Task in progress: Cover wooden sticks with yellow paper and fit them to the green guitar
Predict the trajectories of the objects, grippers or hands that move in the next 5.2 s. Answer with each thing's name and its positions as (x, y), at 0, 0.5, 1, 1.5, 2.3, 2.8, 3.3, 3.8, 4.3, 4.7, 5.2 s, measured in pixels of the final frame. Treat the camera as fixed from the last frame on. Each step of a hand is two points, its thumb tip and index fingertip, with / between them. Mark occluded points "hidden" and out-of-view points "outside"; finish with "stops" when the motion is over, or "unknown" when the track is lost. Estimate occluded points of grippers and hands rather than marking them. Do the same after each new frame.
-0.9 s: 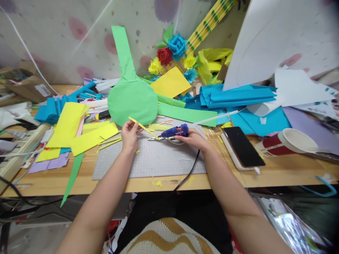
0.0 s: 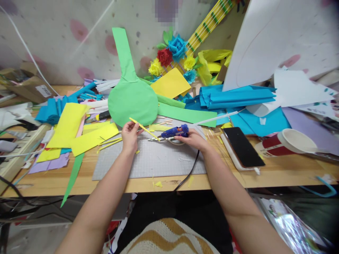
blue hot glue gun: (176, 131) (175, 132) (176, 126) (174, 129) (174, 129) (175, 127) (177, 125) (192, 120) stops
yellow paper-covered stick: (145, 129) (147, 130) (152, 135) (151, 141) (152, 141) (152, 143) (152, 144) (152, 133) (150, 131) (149, 130) (155, 131)
left hand: (139, 123)/(135, 123) (141, 123)/(137, 124) (148, 126)/(145, 125) (153, 130)/(153, 126) (154, 130)/(155, 127) (155, 131)/(155, 128) (155, 132)/(156, 129) (147, 125)/(145, 125) (144, 124)/(141, 123) (144, 123)/(141, 126) (148, 123)/(147, 128)
right hand: (175, 138)/(173, 134) (173, 138)/(172, 134) (174, 132)/(174, 132) (172, 134)/(171, 134) (172, 135)/(171, 133) (172, 132)/(172, 131) (174, 129)/(175, 130) (188, 123)/(192, 122) (193, 135)/(203, 136) (155, 137)/(158, 135) (160, 137)/(161, 140)

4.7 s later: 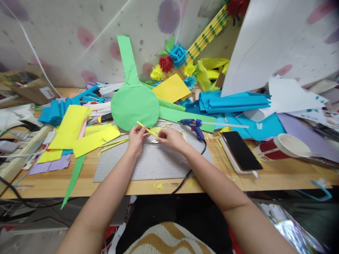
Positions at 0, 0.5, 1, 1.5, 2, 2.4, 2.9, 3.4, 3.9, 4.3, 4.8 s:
left hand: (146, 126)/(143, 128) (150, 126)/(149, 131) (154, 129)/(155, 134) (154, 129)/(151, 134) (151, 127)/(149, 132) (151, 127)/(148, 132) (152, 128)/(150, 133) (152, 128)/(149, 133) (145, 125)/(146, 128) (136, 122)/(139, 126) (139, 123)/(141, 127)
right hand: (157, 140)/(159, 138) (161, 139)/(162, 142) (159, 140)/(160, 143) (156, 139)/(160, 140) (160, 138)/(163, 140) (163, 138)/(165, 141) (161, 130)/(161, 135) (155, 141)/(158, 138) (162, 138)/(160, 140) stops

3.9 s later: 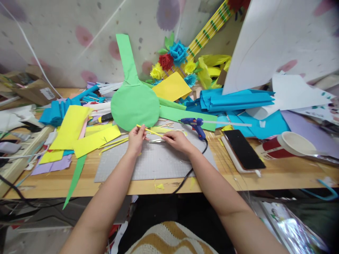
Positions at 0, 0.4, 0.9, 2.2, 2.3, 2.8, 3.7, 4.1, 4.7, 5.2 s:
yellow paper-covered stick: (153, 132) (153, 132) (153, 132) (153, 132) (153, 132) (154, 133) (152, 130) (148, 133) (138, 129) (143, 142)
white-handled scissors: (159, 141) (159, 141) (159, 141) (159, 141) (159, 141) (159, 141) (159, 141) (159, 141) (172, 148) (177, 146)
left hand: (146, 125)/(147, 128) (136, 122)/(140, 126) (139, 123)/(141, 127) (151, 129)/(148, 129) (147, 126)/(144, 127) (150, 131)/(149, 130) (140, 125)/(138, 125) (131, 123)/(134, 126) (145, 126)/(143, 132) (146, 141)/(147, 146)
right hand: (163, 138)/(161, 139) (162, 137)/(159, 138) (163, 137)/(160, 139) (162, 138)/(162, 141) (162, 138)/(162, 141) (164, 137)/(163, 137) (165, 136)/(165, 139) (159, 142)/(158, 133) (177, 138)/(173, 138) (178, 144)/(176, 139)

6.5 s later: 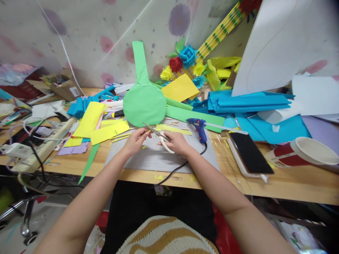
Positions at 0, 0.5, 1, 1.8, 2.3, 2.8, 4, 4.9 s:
white-handled scissors: (160, 137) (161, 138) (161, 138) (162, 138) (167, 132) (164, 134) stops
left hand: (149, 133)/(151, 136) (149, 135)/(147, 142) (149, 132)/(148, 140) (149, 132)/(150, 141) (147, 130)/(145, 137) (143, 126)/(141, 135) (149, 118)/(150, 117) (153, 124)/(151, 125)
right hand: (158, 142)/(164, 140) (158, 146)/(165, 141) (159, 145)/(166, 141) (158, 146)/(165, 142) (168, 136)/(171, 134) (173, 132)/(173, 129) (196, 129)/(202, 130) (194, 130)/(204, 128)

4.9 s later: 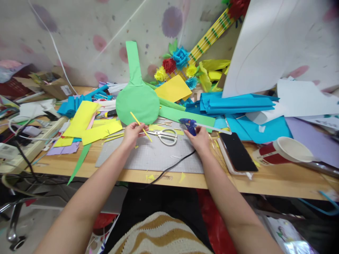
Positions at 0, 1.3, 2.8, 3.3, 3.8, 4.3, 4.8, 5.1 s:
yellow paper-covered stick: (141, 126) (142, 126) (149, 124) (146, 123) (142, 130) (142, 129) hidden hidden
bunch of yellow paper-covered sticks: (113, 137) (113, 137) (126, 130) (125, 130) (125, 132) (125, 131) (114, 117) (127, 131)
left hand: (145, 124)/(143, 125) (148, 126)/(149, 127) (124, 133)/(125, 132) (146, 128)/(150, 124) (145, 121)/(147, 119) (147, 127)/(150, 123) (130, 119)/(129, 125) (137, 132)/(133, 134)
right hand: (186, 131)/(195, 129) (155, 136)/(156, 138) (164, 134)/(164, 136) (154, 123)/(159, 127) (142, 113)/(148, 121) (136, 119)/(135, 122) (160, 134)/(161, 130) (166, 139)/(163, 134)

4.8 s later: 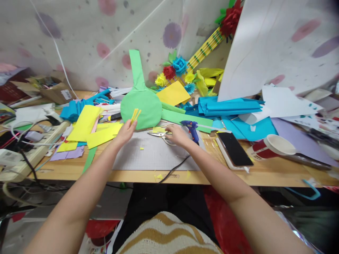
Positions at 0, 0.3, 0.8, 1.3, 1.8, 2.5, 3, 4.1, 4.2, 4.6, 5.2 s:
bunch of yellow paper-covered sticks: (134, 119) (141, 132) (142, 129) (142, 131) stops
bare wooden stick: hidden hidden (164, 122) (163, 123) (172, 120) (165, 129) (166, 127) (159, 129) stops
yellow paper strip: (159, 130) (159, 130) (159, 130) (159, 130) (167, 130) (168, 133) (167, 129) (162, 129) (162, 129) (161, 128) (155, 126)
left hand: (137, 122)/(135, 127) (143, 134)/(137, 136) (142, 134)/(137, 133) (141, 136)/(139, 133) (162, 131)/(162, 128) (160, 132)/(159, 131) (155, 122)/(160, 125) (155, 126)/(153, 125) (156, 127)/(153, 125) (155, 126)/(153, 126) (156, 128)/(150, 125)
right hand: (165, 135)/(165, 132) (170, 140)/(167, 135) (167, 126)/(164, 125) (174, 127)/(172, 125) (175, 127)/(174, 127) (172, 134)/(173, 136) (171, 132)/(172, 133) (171, 131)/(171, 130) (172, 131)/(172, 130) (168, 135)/(169, 136) (168, 135)/(167, 136)

